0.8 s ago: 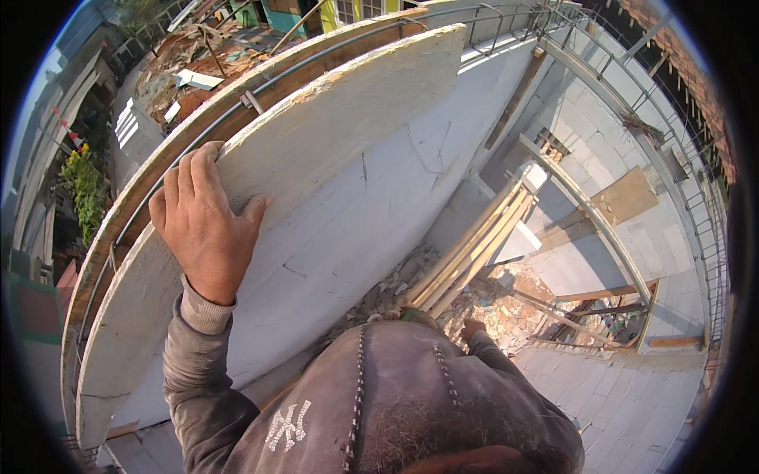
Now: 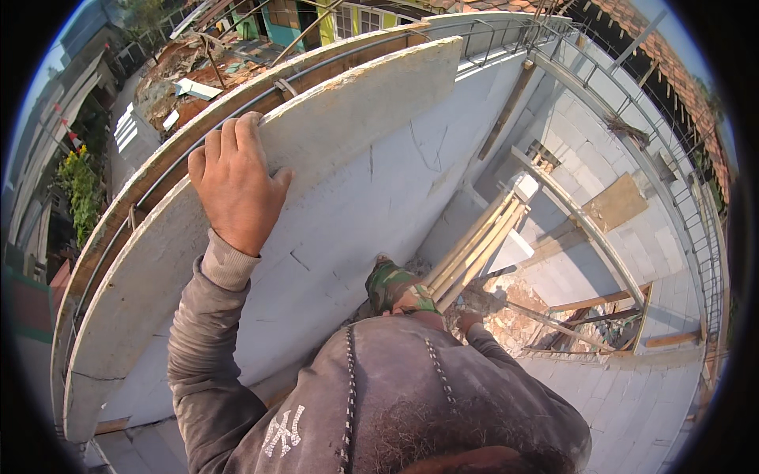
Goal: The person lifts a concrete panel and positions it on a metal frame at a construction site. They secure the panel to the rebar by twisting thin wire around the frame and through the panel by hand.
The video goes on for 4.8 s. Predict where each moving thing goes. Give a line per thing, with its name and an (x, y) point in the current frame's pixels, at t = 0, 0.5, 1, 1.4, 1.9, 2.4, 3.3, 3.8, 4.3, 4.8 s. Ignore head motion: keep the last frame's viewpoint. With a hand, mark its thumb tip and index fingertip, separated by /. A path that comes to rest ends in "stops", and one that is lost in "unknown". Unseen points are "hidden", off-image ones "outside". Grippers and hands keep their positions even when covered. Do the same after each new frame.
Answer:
long white panel: (279, 154) (284, 153) (332, 123) (368, 103) (361, 113) (365, 91) (354, 108) stops
thin tie wire: (420, 149) (420, 149) (420, 149) (420, 149) (420, 149) (420, 149) (420, 149) (404, 58) stops
left hand: (280, 172)/(256, 115) (279, 176)/(254, 120) (268, 190)/(244, 130) (263, 201)/(236, 135) (408, 93)/(397, 47) (417, 76)/(402, 42) (415, 88)/(404, 45) (416, 89)/(408, 42) stops
right hand: (455, 317)/(457, 317) (470, 162)/(471, 164) (464, 41)/(455, 28) (452, 46)/(444, 40) (446, 40)/(440, 39) (433, 35)/(425, 40) (436, 43)/(429, 56) (437, 45)/(429, 40) (438, 42)/(426, 42) (433, 46)/(428, 54)

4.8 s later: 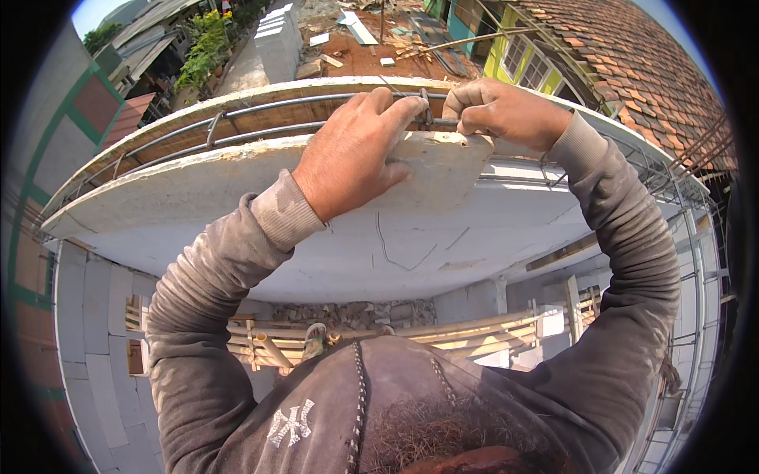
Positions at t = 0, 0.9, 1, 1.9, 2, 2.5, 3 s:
long white panel: (270, 169) (268, 170) (266, 170) (224, 162) (227, 157) (230, 151) (227, 159)
thin tie wire: (445, 122) (486, 105) (483, 103) (421, 121) (422, 117) (387, 218) (403, 200)
left hand: (399, 169)/(421, 104) (401, 165)/(416, 96) (402, 164)/(412, 96) (404, 123)/(411, 94) (407, 116)/(414, 92) stops
right hand: (465, 124)/(459, 132) (524, 118)/(517, 115) (520, 118)/(513, 114) (444, 160)/(441, 150) (446, 173)/(444, 161) (385, 243)/(381, 242) (404, 219)/(412, 219)

